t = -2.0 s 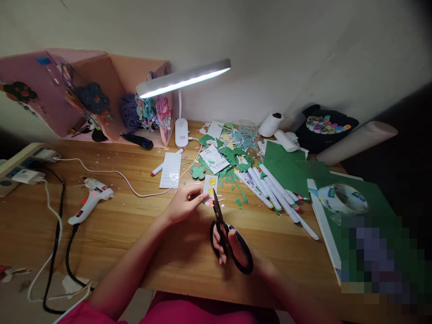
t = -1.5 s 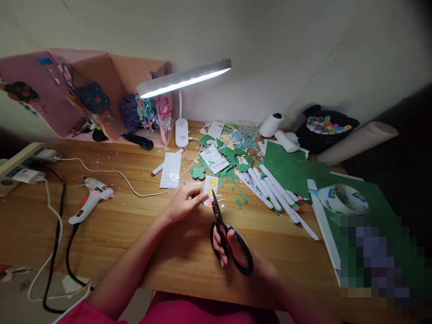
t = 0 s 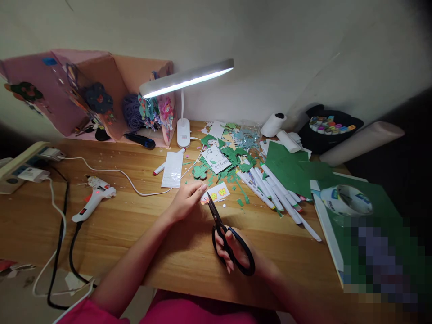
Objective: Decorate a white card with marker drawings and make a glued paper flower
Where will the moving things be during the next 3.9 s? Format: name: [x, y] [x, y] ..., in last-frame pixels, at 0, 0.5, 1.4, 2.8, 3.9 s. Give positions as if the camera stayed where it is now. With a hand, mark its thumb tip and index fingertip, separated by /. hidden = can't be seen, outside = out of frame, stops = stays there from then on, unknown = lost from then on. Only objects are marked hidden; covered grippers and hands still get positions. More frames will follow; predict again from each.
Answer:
black scissors: [222, 229] [224, 225] stops
white paper strip with yellow drawings: [217, 193] [223, 190] [226, 196] [225, 200] [226, 204]
left hand: [207, 186]/[199, 199] [210, 189]/[202, 208] [214, 194]/[210, 206] [217, 193]/[216, 200] [220, 197]/[214, 205]
right hand: [229, 234]/[220, 248] [232, 228]/[221, 241] stops

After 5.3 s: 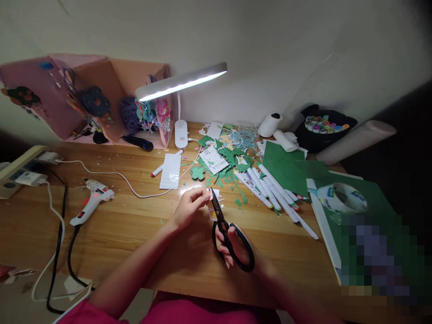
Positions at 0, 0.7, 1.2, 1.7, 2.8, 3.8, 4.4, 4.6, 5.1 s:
black scissors: [223, 226] [222, 227] [231, 218] [234, 213] [238, 206] [227, 215] [223, 219] stops
white paper strip with yellow drawings: [215, 208] [214, 207] [211, 210] [211, 210] [214, 199] [205, 190] [210, 196] stops
small pink paper cutout: [209, 193] [208, 194] [201, 190] [186, 190] stops
left hand: [212, 194]/[206, 204] [211, 194]/[203, 205] [204, 194]/[199, 202] [184, 189]/[172, 196] [218, 197]/[218, 195] [208, 188]/[204, 198] [215, 195]/[213, 202] [214, 195]/[211, 204] [214, 194]/[208, 203]
right hand: [231, 229]/[220, 242] [229, 232]/[220, 242] [233, 219]/[225, 231] [238, 213]/[227, 226] [222, 209]/[224, 212] [232, 213]/[213, 229] [229, 217]/[213, 234] [230, 217]/[215, 233] [230, 220]/[217, 236]

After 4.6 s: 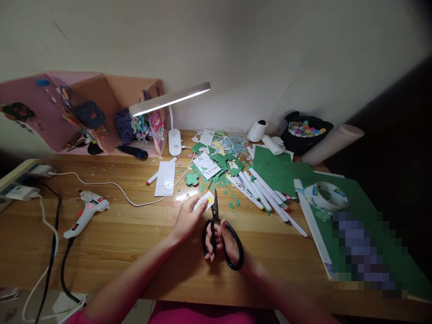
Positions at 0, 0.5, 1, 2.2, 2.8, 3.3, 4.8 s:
white paper strip with yellow drawings: [205, 201] [203, 200] [193, 203] [195, 202] [203, 210] [200, 207] [195, 200]
left hand: [207, 199]/[205, 209] [207, 199]/[202, 208] [202, 203]/[192, 210] [201, 201]/[192, 209] [209, 206]/[208, 214] [206, 203]/[201, 212] [199, 193]/[195, 192]
right hand: [222, 220]/[210, 237] [223, 223]/[211, 240] [219, 230]/[211, 249] [219, 230]/[213, 248] [223, 226]/[214, 241] [223, 228]/[215, 243] [221, 232]/[214, 247]

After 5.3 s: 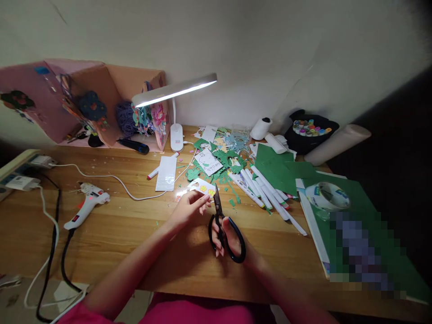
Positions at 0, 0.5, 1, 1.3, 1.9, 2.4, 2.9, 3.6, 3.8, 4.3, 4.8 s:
black scissors: [220, 217] [218, 219] [216, 221] [216, 223] [214, 225] [214, 225] [215, 227] [218, 222] stops
left hand: [212, 196]/[210, 203] [204, 192]/[203, 204] [204, 195]/[200, 207] [201, 191]/[196, 205] [201, 191]/[196, 205] [201, 192]/[197, 204] [200, 192]/[196, 204] [207, 197]/[206, 206] [207, 197]/[206, 205] [204, 193]/[199, 205] [206, 197]/[204, 208]
right hand: [227, 218]/[215, 232] [225, 223]/[214, 237] [225, 225]/[212, 238] [223, 228]/[213, 242] [221, 231]/[212, 243] [219, 231]/[213, 245] [219, 231]/[212, 245] [225, 224]/[212, 238] [225, 225]/[213, 239] [223, 227]/[213, 241] [228, 225]/[211, 237]

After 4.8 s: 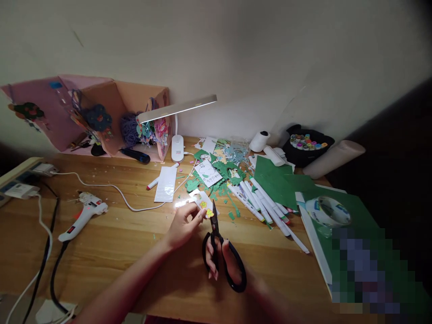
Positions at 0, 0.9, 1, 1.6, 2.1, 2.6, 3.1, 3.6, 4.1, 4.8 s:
white paper strip with yellow drawings: [202, 202] [203, 201] [204, 201] [204, 202] [204, 202] [209, 201] [210, 200] [212, 204] [212, 205] [201, 206]
right hand: [228, 241]/[210, 254] [224, 243]/[210, 258] [224, 245]/[209, 257] [223, 243]/[209, 257] [222, 243]/[209, 257] [220, 246]/[210, 260] [221, 244]/[211, 258] [218, 245]/[210, 259] [217, 245]/[210, 259] [220, 245]/[211, 258]

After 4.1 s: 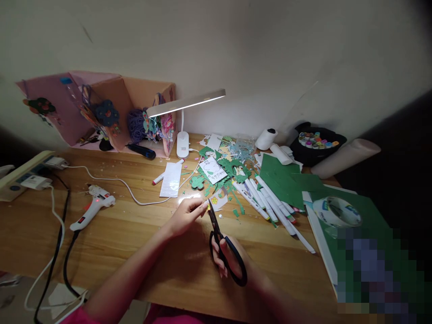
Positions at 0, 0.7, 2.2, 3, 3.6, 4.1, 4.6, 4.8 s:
black scissors: [217, 235] [218, 234] [219, 228] [227, 240] [226, 236] stops
white paper strip with yellow drawings: [217, 201] [206, 201] [213, 199] [222, 207] [221, 206] [222, 207] [224, 208] [225, 210]
left hand: [208, 204]/[199, 217] [214, 212]/[207, 228] [213, 205]/[207, 218] [222, 216]/[213, 229] [220, 213]/[212, 224] [218, 211]/[210, 223] [217, 209]/[214, 221] [216, 208]/[211, 219]
right hand: [221, 239]/[214, 253] [225, 239]/[215, 252] [228, 230]/[212, 246] [237, 243]/[221, 259] [236, 232]/[222, 252] [236, 233]/[223, 254] [236, 235]/[224, 257] [235, 237]/[223, 257]

